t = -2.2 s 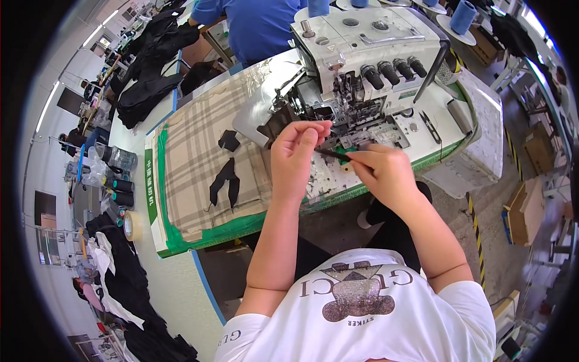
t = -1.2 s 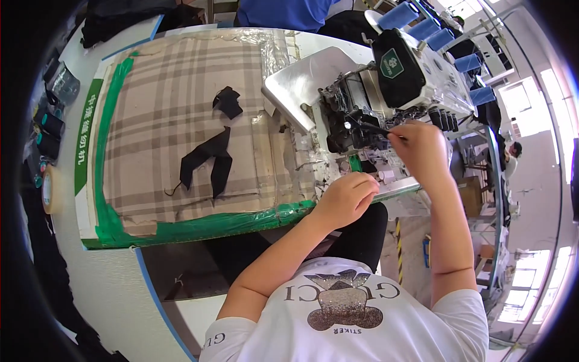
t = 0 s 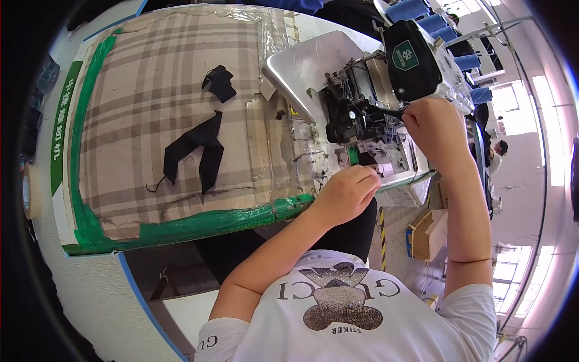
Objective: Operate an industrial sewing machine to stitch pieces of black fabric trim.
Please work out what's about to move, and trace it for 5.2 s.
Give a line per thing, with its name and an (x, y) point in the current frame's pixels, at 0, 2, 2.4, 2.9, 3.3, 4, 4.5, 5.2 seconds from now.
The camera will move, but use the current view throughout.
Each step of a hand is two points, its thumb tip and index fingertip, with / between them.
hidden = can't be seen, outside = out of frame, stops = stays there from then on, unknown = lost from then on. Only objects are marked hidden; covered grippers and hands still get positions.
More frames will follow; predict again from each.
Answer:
tweezers wrapped in black fabric: (389, 112) (379, 125) (372, 122) (389, 126) (375, 135) (364, 114) (378, 126) (371, 111)
right hand: (411, 119)/(412, 124) (399, 133)/(400, 133) (389, 134)/(392, 136) (406, 135)/(409, 138) (389, 146)/(388, 142) (382, 127)/(384, 131) (393, 138)/(396, 141) (383, 123)/(389, 127)

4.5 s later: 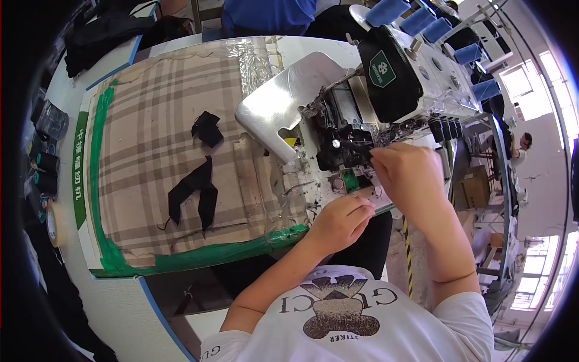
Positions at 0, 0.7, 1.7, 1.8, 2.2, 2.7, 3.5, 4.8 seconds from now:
tweezers wrapped in black fabric: (364, 151) (355, 137) (358, 190) (362, 209) (379, 224) (382, 222) (349, 166) (341, 135)
left hand: (366, 217)/(371, 214) (367, 217)/(371, 212) (362, 237)/(355, 231) (343, 207)/(334, 204) (315, 122)/(315, 122) (301, 130)/(304, 135) (310, 197)/(314, 193) (319, 202)/(323, 198)
right hand: (382, 163)/(385, 165) (369, 147)/(376, 151) (380, 200)/(375, 191) (384, 217)/(380, 207) (395, 233)/(393, 222) (396, 230)/(395, 221) (359, 186)/(362, 186) (358, 142)/(368, 147)

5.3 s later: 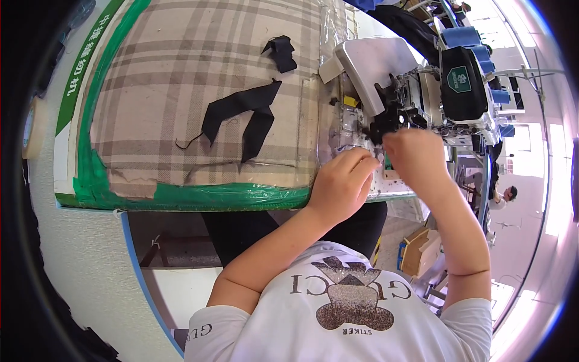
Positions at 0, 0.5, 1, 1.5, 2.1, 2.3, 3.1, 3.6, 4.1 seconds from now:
tweezers wrapped in black fabric: (379, 136) (410, 143) (415, 139) (416, 144) (382, 195) (380, 193) (375, 194) (389, 208) (392, 226)
left hand: (370, 169)/(376, 166) (366, 168)/(372, 166) (365, 163)/(370, 163) (357, 164)/(361, 161) (432, 144)/(424, 106) (444, 114)/(444, 81) (428, 127)/(406, 69) (445, 153)/(415, 138) (405, 168)/(385, 157)
right hand: (395, 147)/(397, 149) (425, 155)/(428, 159) (423, 156)/(425, 161) (426, 165)/(428, 168) (392, 213)/(394, 200) (389, 209)/(393, 194) (388, 209)/(392, 188) (397, 223)/(405, 209) (391, 238)/(404, 227)

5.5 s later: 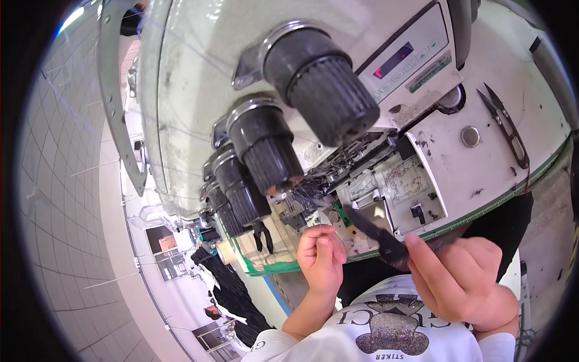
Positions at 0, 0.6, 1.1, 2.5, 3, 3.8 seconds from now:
tweezers wrapped in black fabric: (385, 243) (321, 173) (322, 169) (347, 190) (350, 216) (348, 199)
right hand: (427, 256)/(417, 233) (364, 190)/(370, 188) (373, 189)/(374, 183) (389, 238)/(375, 198) (392, 249)/(379, 221) (382, 236)/(371, 208)

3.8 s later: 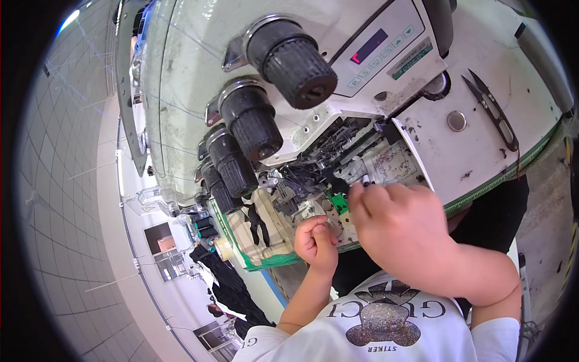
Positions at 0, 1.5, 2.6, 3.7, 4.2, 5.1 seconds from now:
tweezers wrapped in black fabric: (338, 185) (315, 206) (310, 173) (358, 266) (366, 263) (356, 260)
left hand: (318, 223)/(322, 218) (356, 233)/(352, 234) (350, 237)/(351, 240) (345, 295)/(355, 233) (358, 272)/(361, 244) (361, 282)/(367, 263)
right hand: (373, 221)/(361, 193) (366, 249)/(346, 214) (352, 200)/(346, 186) (398, 276)/(389, 270) (385, 282)/(375, 263) (377, 270)/(376, 272)

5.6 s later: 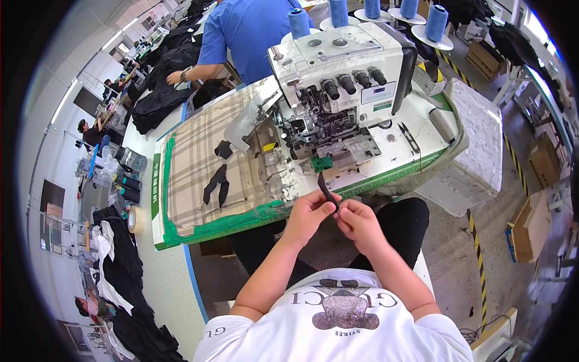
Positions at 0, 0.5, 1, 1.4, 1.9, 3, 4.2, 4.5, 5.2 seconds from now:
tweezers wrapped in black fabric: (328, 194) (331, 193) (332, 192) (327, 206) (319, 179) (361, 117) (340, 80) (345, 81) (397, 72)
left hand: (336, 203)/(336, 203) (336, 199)/(333, 199) (331, 196)/(333, 195) (332, 212)/(338, 213) (331, 189)/(334, 191) (285, 188)/(287, 183) (293, 191)/(295, 186) stops
right hand: (340, 208)/(337, 215) (344, 201)/(341, 203) (338, 200)/(334, 202) (334, 214)/(333, 220) (337, 209)/(329, 186) (377, 120)/(380, 121) (357, 95)/(356, 89) (362, 94)/(362, 92) (409, 86)/(410, 91)

